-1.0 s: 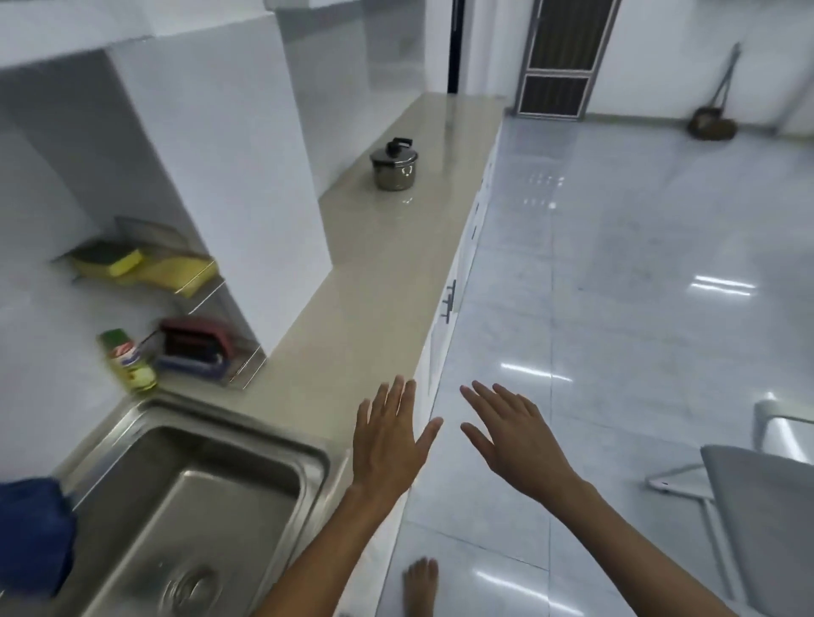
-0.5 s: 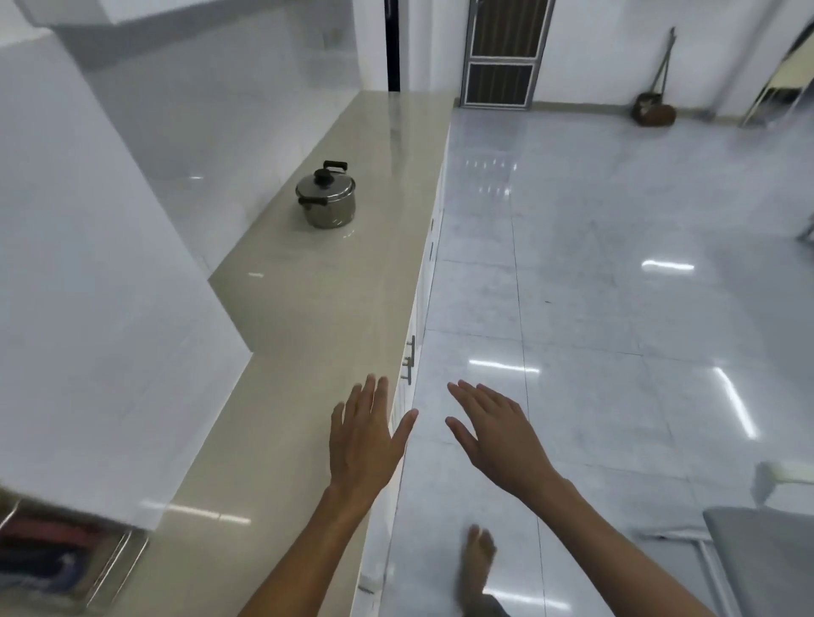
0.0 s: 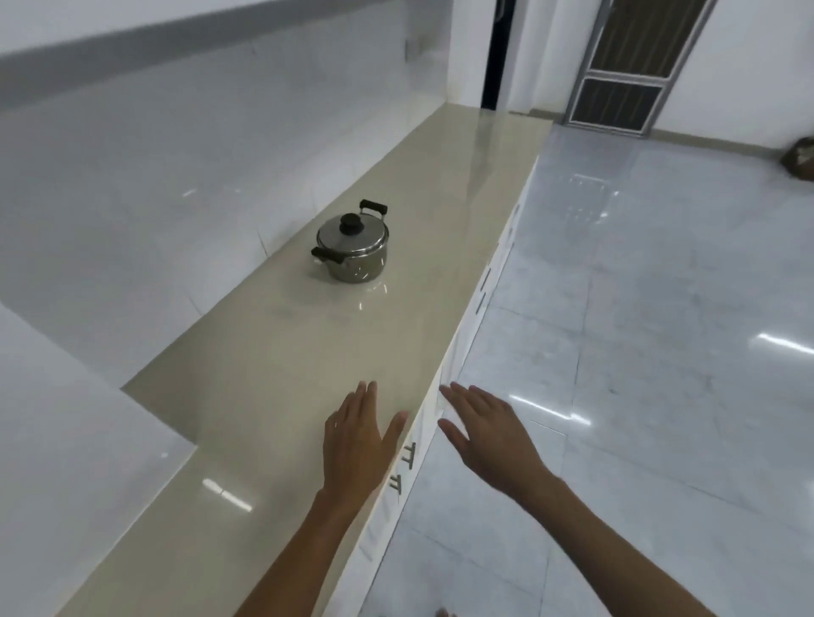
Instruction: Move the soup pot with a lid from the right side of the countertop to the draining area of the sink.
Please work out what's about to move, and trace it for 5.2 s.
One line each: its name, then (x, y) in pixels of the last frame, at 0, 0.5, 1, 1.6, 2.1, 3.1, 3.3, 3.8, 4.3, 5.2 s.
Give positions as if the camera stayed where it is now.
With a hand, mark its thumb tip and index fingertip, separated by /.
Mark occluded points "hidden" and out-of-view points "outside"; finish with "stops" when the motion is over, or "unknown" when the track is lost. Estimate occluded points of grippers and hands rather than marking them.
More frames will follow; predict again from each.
steel soup pot with lid and black handles: (354, 246) (354, 246) (354, 246) (353, 245) (353, 244) (322, 571) outside hidden hidden hidden
left hand: (402, 411)/(371, 382) (346, 262)/(330, 266) (313, 254)/(309, 258) (318, 246)/(319, 254) (321, 249)/(320, 256) outside outside unknown
right hand: (444, 422)/(446, 391) (409, 241)/(410, 233) (389, 193)/(388, 194) (375, 196)/(369, 203) (376, 194)/(370, 201) (306, 445)/(287, 457) outside unknown

